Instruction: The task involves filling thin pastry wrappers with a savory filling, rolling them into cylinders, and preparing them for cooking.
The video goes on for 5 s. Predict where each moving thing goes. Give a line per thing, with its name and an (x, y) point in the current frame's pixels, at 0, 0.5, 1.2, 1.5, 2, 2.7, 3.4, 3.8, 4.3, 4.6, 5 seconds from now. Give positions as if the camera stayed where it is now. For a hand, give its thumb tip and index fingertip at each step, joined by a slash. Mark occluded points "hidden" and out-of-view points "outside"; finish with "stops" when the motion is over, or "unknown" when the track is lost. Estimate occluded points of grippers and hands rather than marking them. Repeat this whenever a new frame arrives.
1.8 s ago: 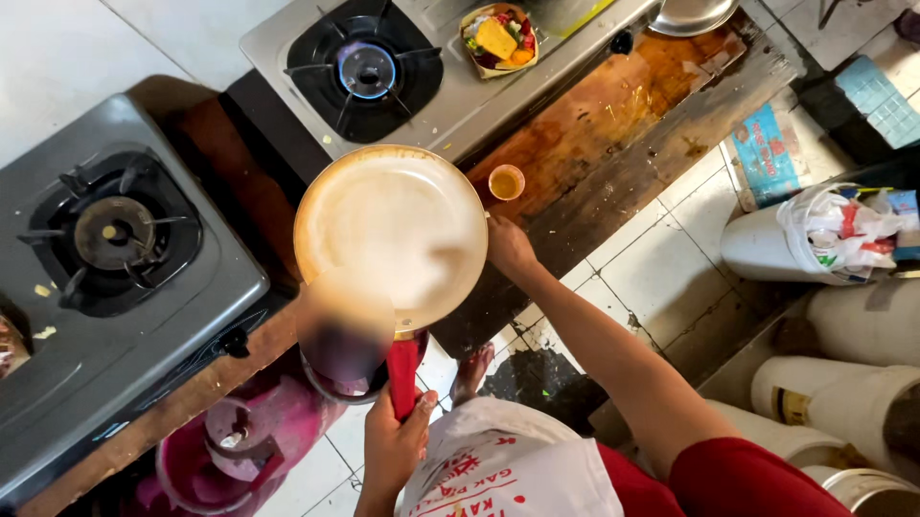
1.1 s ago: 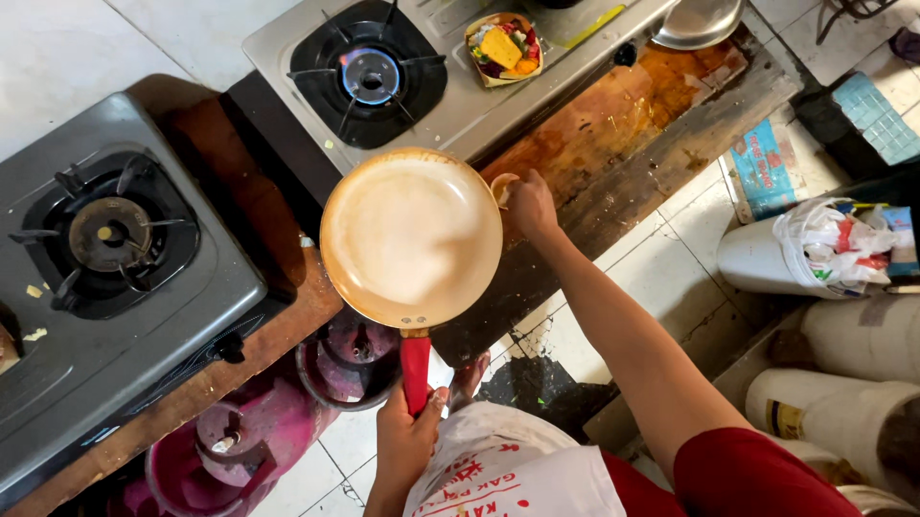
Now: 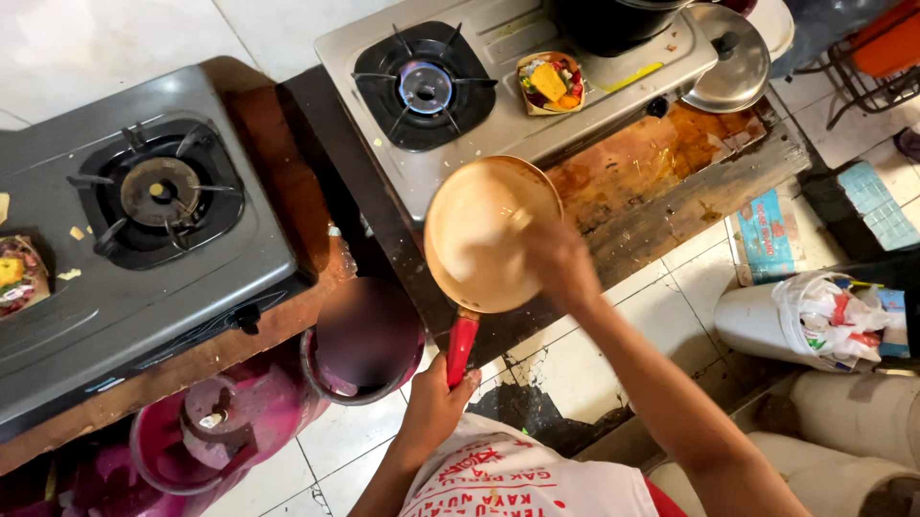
frying pan with red handle: (492, 238) (513, 241) (521, 235) (515, 238) (506, 232) (523, 186) outside outside outside outside outside
left hand: (479, 373)/(464, 377) (474, 372)/(463, 371) (478, 372)/(470, 356) (468, 371)/(452, 367) (466, 356)/(447, 352) (501, 327)/(484, 334) outside outside outside outside outside
right hand: (529, 246)/(516, 242) (530, 204)/(514, 189) (491, 272)/(476, 266) (544, 200)/(548, 197) (504, 231)/(508, 231) (536, 300)/(529, 279) outside outside outside outside outside

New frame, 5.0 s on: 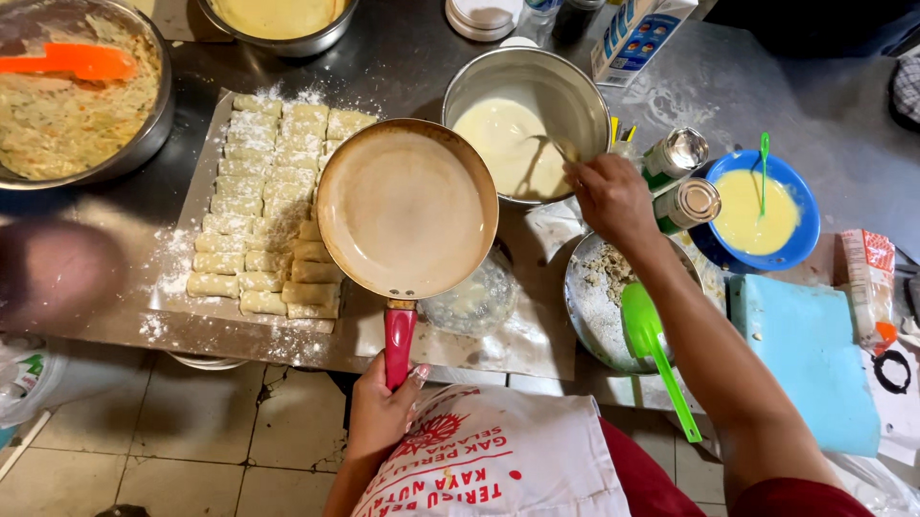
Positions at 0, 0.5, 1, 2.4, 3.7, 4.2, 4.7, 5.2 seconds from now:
frying pan with red handle: (407, 214) (407, 215) (386, 212) (389, 205) (447, 119) (492, 139) (505, 110) (426, 88)
metal ladle: (555, 146) (538, 157) (511, 139) (562, 147) (578, 67) (562, 58) (611, 19) (616, 93)
left hand: (424, 372)/(415, 372) (419, 372)/(413, 366) (406, 370)/(397, 369) (404, 365)/(397, 361) (440, 260)/(437, 262) (472, 259)/(476, 259) (475, 252)/(475, 240) (423, 228)/(421, 235)
right hand: (569, 177)/(572, 169) (572, 168)/(573, 165) (538, 159)/(537, 153) (599, 140)/(599, 137) outside (609, 39)/(606, 39) outside (709, 59)/(699, 77)

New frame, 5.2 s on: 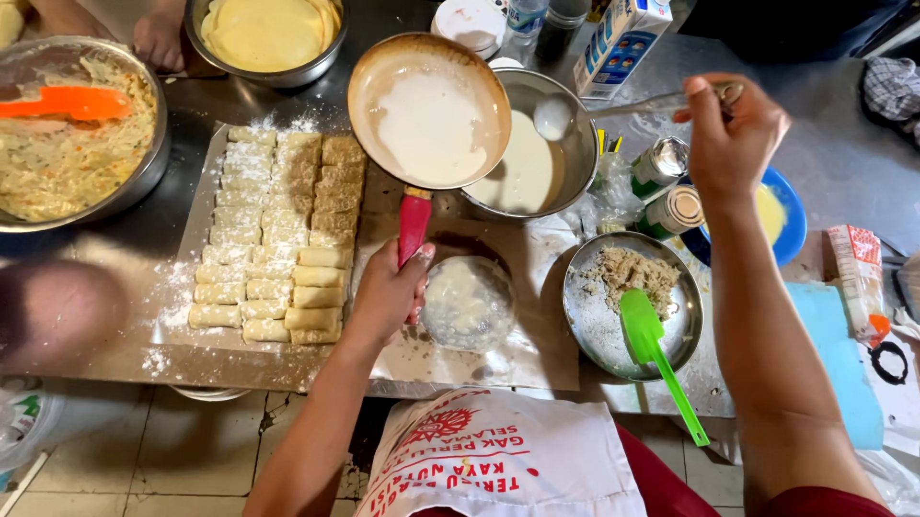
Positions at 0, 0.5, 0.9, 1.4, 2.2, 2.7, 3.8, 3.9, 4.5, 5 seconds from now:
frying pan with red handle: (428, 115) (419, 203) (431, 250) (479, 244) (480, 258) (454, 290) (484, 356) (479, 358) (466, 349) (460, 318)
metal ladle: (611, 111) (572, 168) (578, 184) stops
left hand: (431, 250)/(428, 256) (405, 328)/(411, 339) (410, 385)/(415, 388) (461, 390)/(457, 389) (464, 403)/(454, 405) (454, 426)/(442, 441) (464, 479)/(462, 489) (463, 479)/(464, 481) (458, 474)/(461, 479) (469, 458)/(461, 453)
right hand: (697, 75)/(689, 92) (606, 149)/(606, 152) (612, 161)/(617, 169) (726, 165)/(722, 162) (741, 170)/(727, 177) (739, 171)/(727, 183) (759, 182)/(741, 184) (759, 182)/(741, 184) (749, 187)/(732, 187) (753, 187)/(734, 186)

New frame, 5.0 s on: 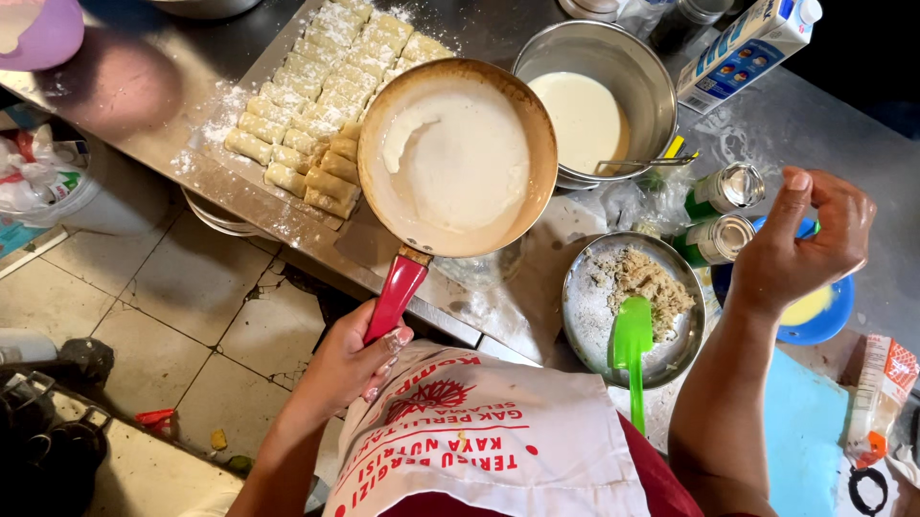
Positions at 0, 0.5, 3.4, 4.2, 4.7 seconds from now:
frying pan with red handle: (457, 162) (420, 133) outside hidden hidden
left hand: (410, 334)/(405, 331) (400, 324)/(389, 326) outside (408, 262)/(411, 253) (433, 235)/(439, 223)

